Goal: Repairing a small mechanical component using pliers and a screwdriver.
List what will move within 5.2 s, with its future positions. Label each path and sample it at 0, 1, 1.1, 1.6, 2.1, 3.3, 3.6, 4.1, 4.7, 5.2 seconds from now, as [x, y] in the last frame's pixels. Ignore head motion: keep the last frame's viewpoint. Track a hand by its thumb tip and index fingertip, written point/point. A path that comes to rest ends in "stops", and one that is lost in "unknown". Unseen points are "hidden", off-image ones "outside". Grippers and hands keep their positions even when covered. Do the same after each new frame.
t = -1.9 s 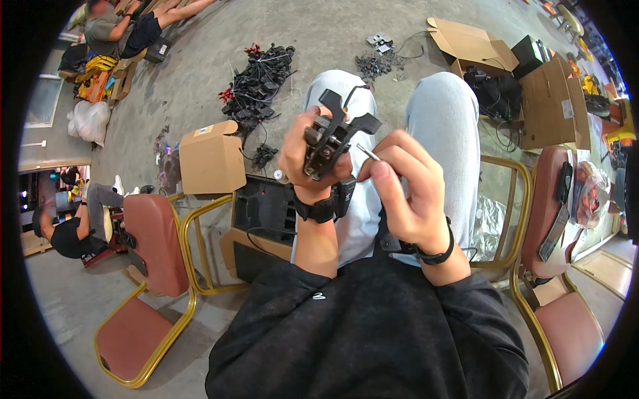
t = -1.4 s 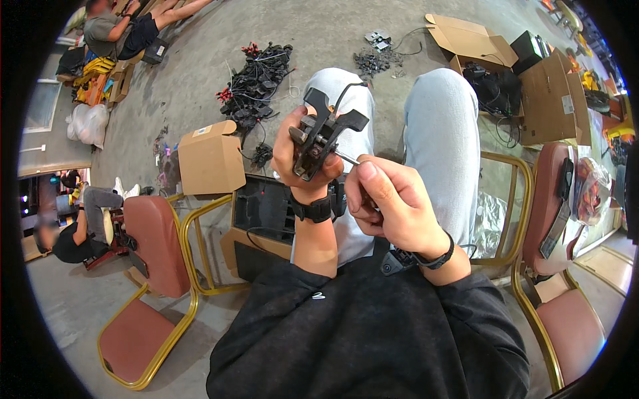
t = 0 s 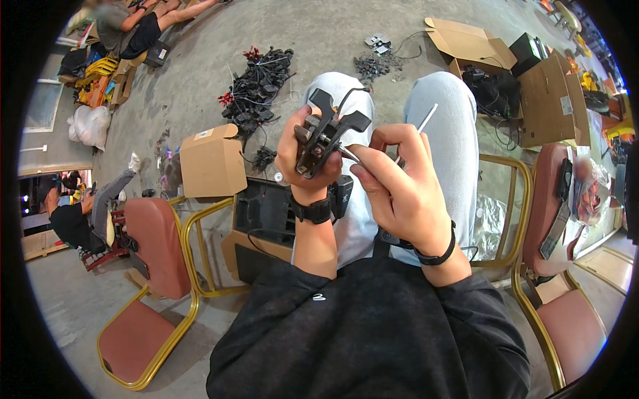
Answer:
black pedal mechanism with cable: [323, 137] [317, 137] [316, 136] [325, 138] [313, 135] [323, 140] [325, 141] [313, 136] [354, 117] [365, 48]
silver L-shaped hex key: [411, 140] [414, 141] [414, 140] [360, 156] [397, 136] [358, 159] [358, 158] [410, 138] [425, 145] [417, 52]
left hand: [348, 156]/[290, 120] [341, 158]/[283, 122] [340, 157]/[282, 121] [351, 157]/[292, 120] [337, 157]/[284, 117] [350, 160]/[296, 123] [348, 159]/[292, 124] [332, 153]/[283, 118] [352, 130]/[344, 96] [372, 50]/[366, 44]
right hand: [363, 168]/[364, 159] [357, 173]/[363, 164] [359, 173]/[364, 164] [372, 158]/[359, 195] [356, 172]/[359, 167] [375, 154]/[360, 201] [377, 149]/[364, 196] [356, 172]/[357, 167] [379, 140]/[406, 97] [392, 45]/[392, 48]

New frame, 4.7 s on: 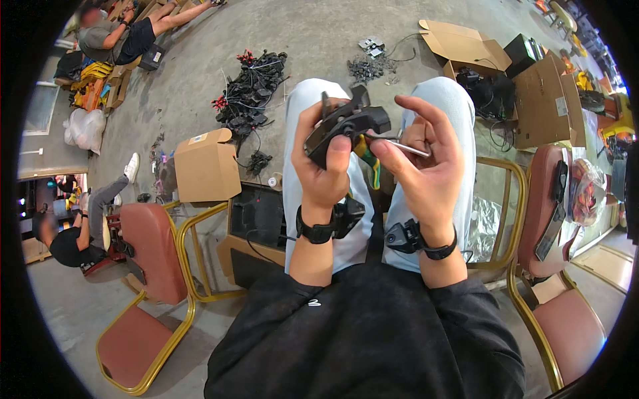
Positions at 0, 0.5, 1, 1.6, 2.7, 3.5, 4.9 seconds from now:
black pedal mechanism with cable: [344, 125] [357, 54] [378, 59] [370, 75] [393, 78] [398, 55] [384, 64]
silver L-shaped hex key: [416, 152] [409, 57] [409, 52] [397, 62] [425, 52] [425, 49] [398, 53]
green and yellow pliers: [369, 162] [369, 162] hidden hidden [317, 90] [348, 125] [359, 199]
left hand: [343, 138]/[335, 103] [364, 55]/[358, 49] [398, 87]/[366, 40] [346, 91]/[358, 60] [330, 72]/[320, 60] [354, 110]/[353, 115] [371, 190]/[352, 184]
right hand: [370, 148]/[398, 103] [384, 50]/[385, 52] [397, 43]/[387, 50] [386, 57]/[378, 60] [425, 57]/[396, 57] [413, 43]/[406, 48] [387, 50]/[386, 55]

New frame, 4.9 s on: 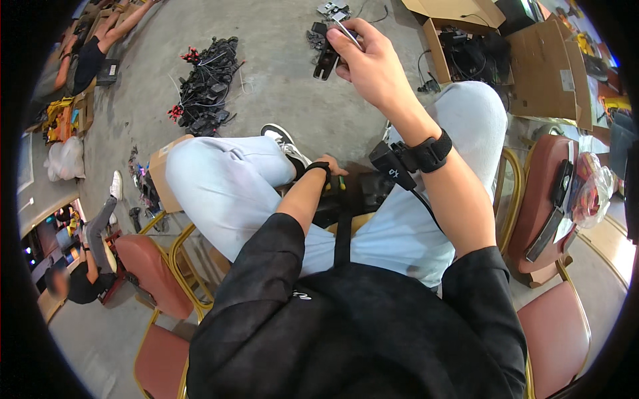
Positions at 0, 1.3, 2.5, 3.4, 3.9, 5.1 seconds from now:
black pedal mechanism with cable: [330, 55] [310, 75] [312, 75] [301, 90] [281, 78] [290, 77]
silver L-shaped hex key: [349, 36] [348, 46] [347, 54] [322, 78] [318, 99] [325, 101]
green and yellow pliers: [339, 181] [297, 194] [297, 194] [297, 194] [297, 194] hidden
left hand: [350, 173]/[330, 167] [305, 75]/[303, 57] [304, 75]/[301, 70] [297, 73]/[312, 71] [282, 69]/[296, 67] [281, 67]/[288, 68]
right hand: [331, 37]/[334, 39] [326, 42]/[318, 51] [325, 53]/[320, 56] [297, 76]/[298, 74] [296, 95]/[295, 69] [299, 114]/[302, 97]

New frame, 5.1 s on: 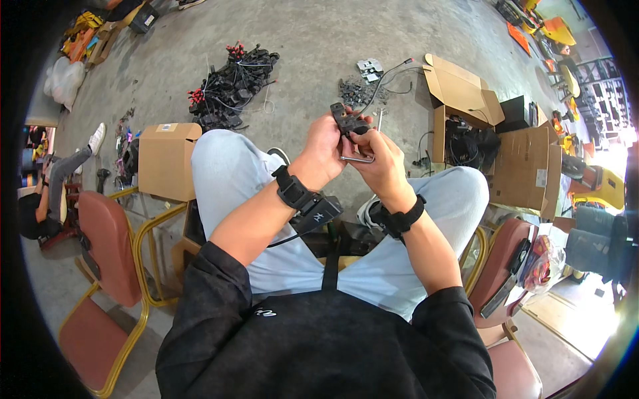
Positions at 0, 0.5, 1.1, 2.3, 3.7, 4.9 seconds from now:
silver L-shaped hex key: [373, 153] [374, 154] [374, 152] [382, 153] [383, 133] [379, 165]
small metal bolt: hidden hidden [338, 141] [348, 140] hidden [355, 145]
left hand: [341, 108]/[348, 112] [340, 105]/[348, 109] [336, 98]/[342, 105] [332, 94]/[340, 101] [344, 108]/[351, 112] [348, 114]/[356, 116]
right hand: [346, 154]/[358, 142] [345, 157]/[356, 144] [345, 158]/[346, 138] [352, 147]/[354, 136] [354, 159]/[363, 151] [360, 158]/[364, 147]

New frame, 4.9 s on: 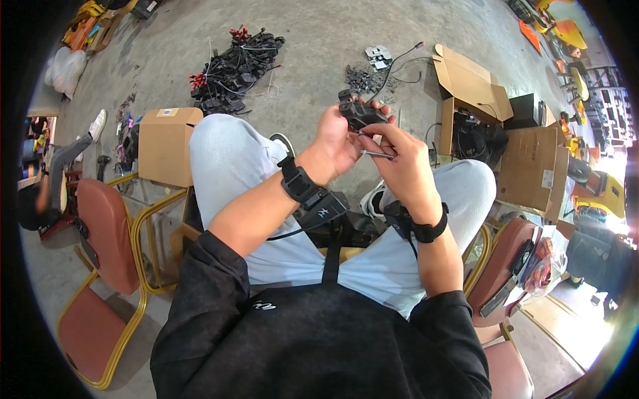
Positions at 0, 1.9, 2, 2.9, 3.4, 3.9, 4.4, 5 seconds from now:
black pedal mechanism with cable: [360, 113] [354, 111] [355, 111] [362, 114] [365, 118] [376, 126] [456, 108] [406, 180]
silver L-shaped hex key: [386, 156] [385, 131] [385, 131] [382, 154] [410, 148] [412, 148] [476, 143] [459, 178]
small metal bolt: [362, 134] [350, 146] [351, 146] [358, 134] hidden hidden hidden hidden
left hand: [355, 101]/[364, 104] [344, 97]/[355, 99] [343, 97]/[354, 99] [357, 101]/[370, 107] [354, 99]/[368, 105] [362, 108]/[381, 112] [360, 113]/[365, 120] [344, 147]/[345, 144]
right hand: [367, 148]/[371, 137] [362, 162]/[365, 157] [361, 162]/[365, 156] [362, 151]/[371, 146] [376, 141]/[396, 129] [382, 145]/[387, 130] [456, 121]/[461, 113] [422, 198]/[427, 175]

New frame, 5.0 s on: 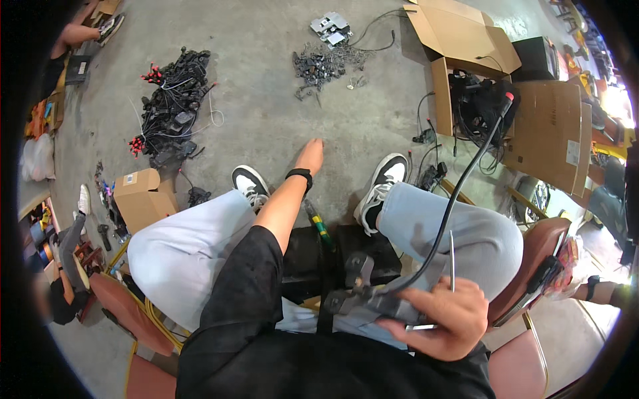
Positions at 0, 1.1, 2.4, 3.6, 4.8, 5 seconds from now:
black pedal mechanism with cable: [367, 297] [376, 277] [427, 252] [456, 189] [406, 266] [387, 252]
silver L-shaped hex key: [452, 279] [458, 253] [484, 242] hidden [365, 256] [361, 235]
small metal spring part: hidden hidden [342, 59] [336, 107] [298, 255] [310, 242]
left hand: [321, 151]/[321, 146] [314, 130]/[308, 115] [346, 61]/[340, 55] [321, 131]/[322, 90] [296, 265]/[288, 246] [307, 250]/[301, 233]
right hand: [392, 316]/[399, 291] [402, 301]/[415, 277] [472, 287]/[461, 243] [480, 196]/[467, 210] [349, 288]/[376, 262] [338, 270]/[362, 255]

